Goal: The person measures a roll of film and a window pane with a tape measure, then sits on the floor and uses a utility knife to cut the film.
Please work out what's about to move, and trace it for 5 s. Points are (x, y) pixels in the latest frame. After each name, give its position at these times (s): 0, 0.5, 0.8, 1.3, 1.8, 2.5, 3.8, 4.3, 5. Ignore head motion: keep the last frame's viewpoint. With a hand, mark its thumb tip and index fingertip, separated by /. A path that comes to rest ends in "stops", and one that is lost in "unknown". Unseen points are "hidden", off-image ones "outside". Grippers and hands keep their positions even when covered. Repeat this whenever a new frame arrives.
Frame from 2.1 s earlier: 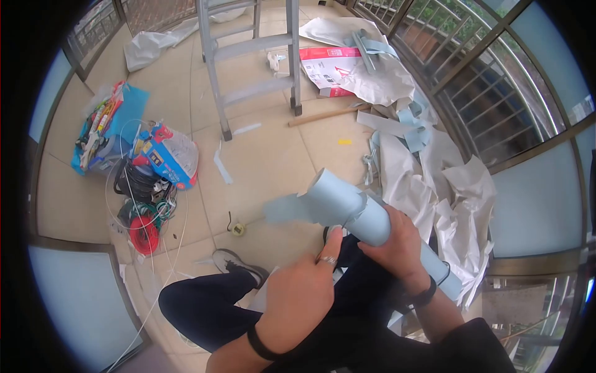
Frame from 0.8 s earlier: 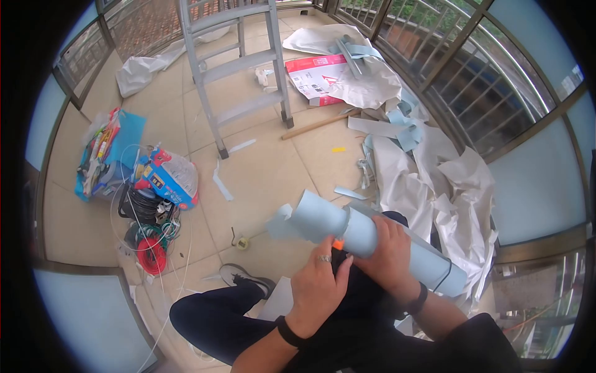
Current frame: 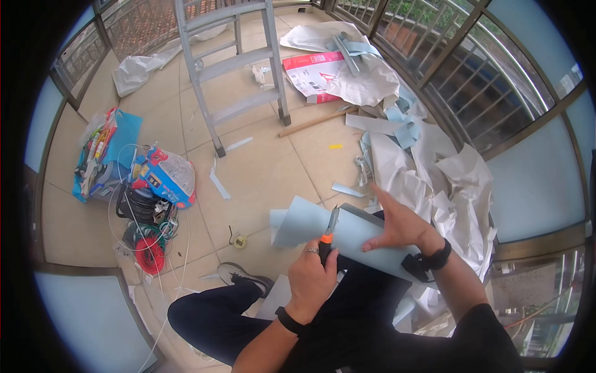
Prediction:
light blue film roll: (365, 242) (371, 238) (373, 222) (370, 235) (372, 237) (374, 226) (376, 231) (376, 228) (373, 225)
orange and black utility knife: (325, 246) (326, 242) (325, 227) hidden hidden hidden (237, 190) (272, 189) (234, 161)
left hand: (337, 251)/(322, 238) (336, 247)/(323, 232) (334, 231)/(324, 213) (315, 254)/(312, 225) (309, 273)/(310, 239) (326, 257)/(328, 220) (255, 197)/(246, 179) (289, 194)/(284, 177) (252, 163)/(242, 152)
right hand: (364, 244)/(372, 188) (363, 260)/(365, 220) (364, 236)/(372, 201) (356, 241)/(360, 211) (358, 242)/(359, 215) (363, 242)/(373, 203) stops

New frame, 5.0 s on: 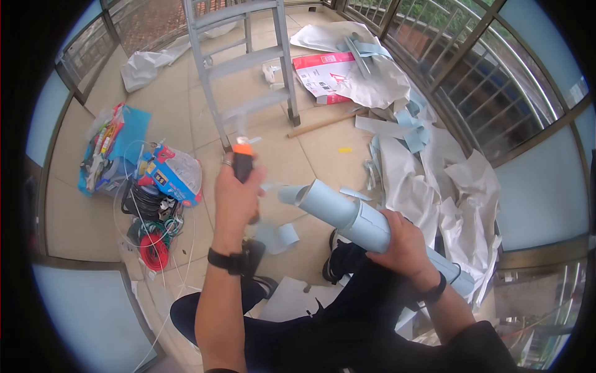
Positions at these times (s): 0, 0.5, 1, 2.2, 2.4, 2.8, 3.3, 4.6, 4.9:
light blue film roll: (382, 234) (385, 240) (384, 237) (383, 237) (380, 242) (382, 240) (384, 247) (380, 253) (379, 243)
orange and black utility knife: (243, 166) (266, 193) (280, 206) (262, 141) (274, 157) (292, 195) (294, 195) (290, 203) (286, 200)
left hand: (262, 169)/(251, 156) (290, 203)/(278, 190) (298, 219)/(295, 203) (283, 141)/(270, 137) (293, 159)/(286, 152) (318, 201)/(301, 199) (319, 205)/(305, 204) (310, 219)/(302, 203) (306, 222)/(306, 191)
right hand: (372, 251)/(380, 214) (370, 254)/(377, 217) (370, 253)/(379, 215) (371, 254)/(379, 216) (367, 257)/(374, 220) (368, 256)/(379, 218) (385, 235)/(381, 229) (380, 270)/(367, 241) (374, 268)/(378, 229)

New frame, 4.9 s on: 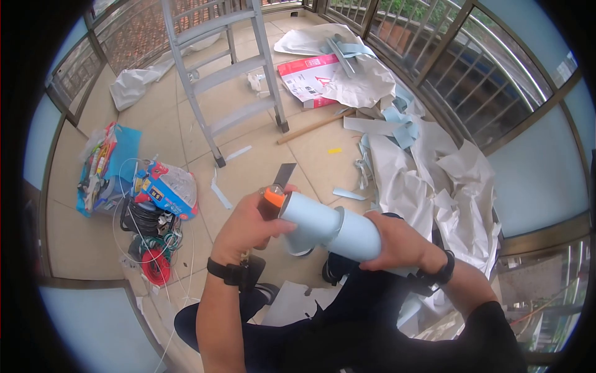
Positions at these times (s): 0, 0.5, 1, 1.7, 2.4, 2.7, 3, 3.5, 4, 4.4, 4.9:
light blue film roll: (367, 241) (375, 232) (371, 235) (374, 238) (373, 228) (377, 230) (374, 226) stops
orange and black utility knife: (271, 206) (281, 206) hidden hidden hidden hidden hidden hidden hidden hidden (298, 281)
left hand: (292, 225)/(291, 196) (290, 216)/(285, 183) (315, 255)/(312, 225) (313, 273)/(315, 242) (316, 265)/(322, 232) (321, 267)/(329, 235) (316, 260)/(323, 227) (311, 278)/(317, 252) (310, 267)/(315, 234) (323, 264)/(333, 230) (307, 287)/(299, 265)
right hand: (365, 266)/(366, 227) (364, 239)/(369, 214) (360, 241)/(363, 212) (360, 244)/(361, 217) (364, 234)/(373, 208) (367, 236)/(375, 210) (364, 233)/(374, 208) (367, 232)/(376, 203) (364, 234)/(374, 207) stops

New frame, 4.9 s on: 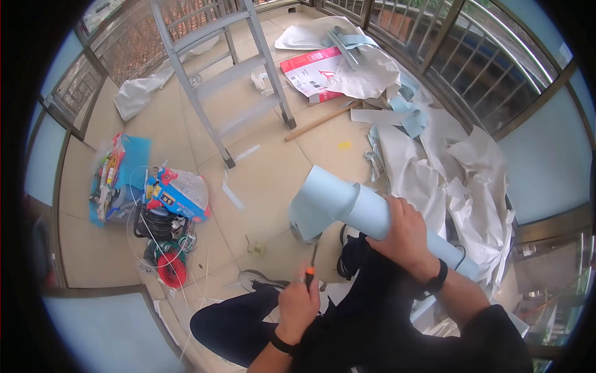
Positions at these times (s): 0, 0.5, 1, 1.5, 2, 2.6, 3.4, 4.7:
light blue film roll: (384, 220) (383, 234) (378, 229) (382, 219) (379, 239) (377, 238) (377, 223) (375, 241)
orange and black utility knife: (308, 279) (334, 242) (329, 244) (314, 253) (307, 250) (326, 253) (303, 283) (318, 262)
left hand: (318, 285)/(309, 263) (349, 242)/(334, 232) (344, 243)/(332, 233) (328, 250)/(316, 235) (312, 255)/(305, 237) (327, 262)/(317, 251) (306, 290)/(300, 281) (335, 263)/(318, 252)
right hand: (374, 233)/(386, 203) (373, 255)/(383, 211) (390, 254)/(373, 225) (377, 237)/(387, 202) (366, 250)/(370, 216) (370, 252)/(373, 215) (374, 246)/(382, 205) (363, 255)/(372, 220)

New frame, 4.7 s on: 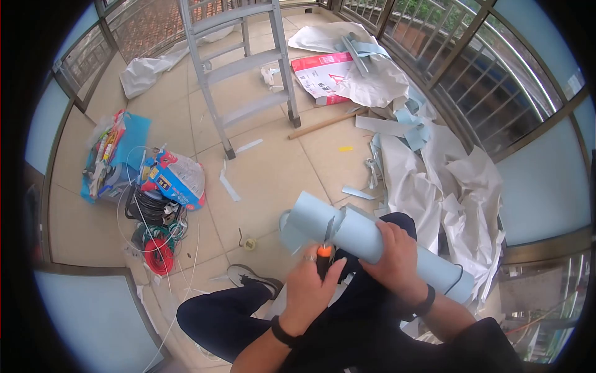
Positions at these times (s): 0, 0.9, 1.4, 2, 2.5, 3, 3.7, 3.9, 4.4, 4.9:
light blue film roll: (378, 244) (371, 244) (378, 230) (374, 230) (374, 231) (376, 227) (378, 232) (376, 236) (380, 222) (384, 229)
orange and black utility knife: (323, 260) (327, 250) (323, 249) (328, 243) (309, 269) (327, 255) (328, 241) (329, 240) (298, 264) (258, 200)
left hand: (340, 262)/(323, 250) (343, 249)/(326, 239) (334, 249)/(323, 235) (329, 250)/(321, 242) (311, 274)/(303, 268) (326, 262)/(319, 252) (331, 248)/(322, 237) (331, 246)/(321, 241) (308, 266)/(297, 249) (277, 199)/(269, 176)
right hand: (365, 258)/(378, 223) (374, 268)/(367, 235) (373, 247)/(379, 211) (368, 245)/(375, 213) (369, 245)/(374, 212) (372, 245)/(379, 210) (371, 244)/(380, 214) (370, 244)/(376, 216) (372, 238)/(384, 205) (375, 246)/(384, 211)

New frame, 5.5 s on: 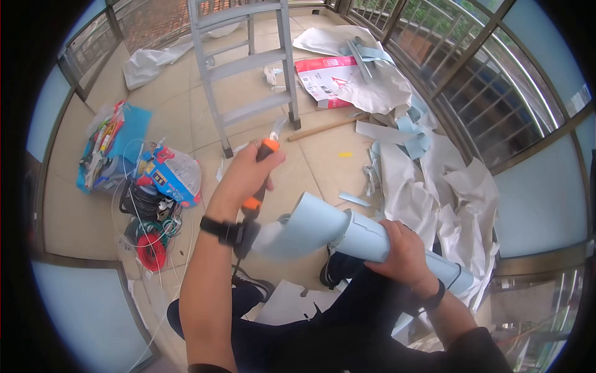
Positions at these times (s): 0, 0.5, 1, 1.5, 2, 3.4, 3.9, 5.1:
light blue film roll: (380, 242) (377, 253) (368, 263) (381, 234) (378, 242) (380, 234) stops
orange and black utility knife: (264, 161) (278, 215) (274, 225) (286, 206) (322, 235) hidden hidden (325, 249)
left hand: (285, 155)/(275, 154) (303, 225)/(291, 216) (295, 245)/(294, 217) (298, 216)/(293, 188) (317, 254)/(313, 229) (324, 257)/(327, 229) (327, 255)/(333, 225) (325, 262)/(336, 233)
right hand: (371, 261)/(379, 225) (363, 274)/(380, 233) (374, 290)/(360, 256) (373, 255)/(387, 221) (369, 250)/(380, 224) (373, 251)/(387, 218) (372, 251)/(385, 217) (375, 254)/(390, 219)

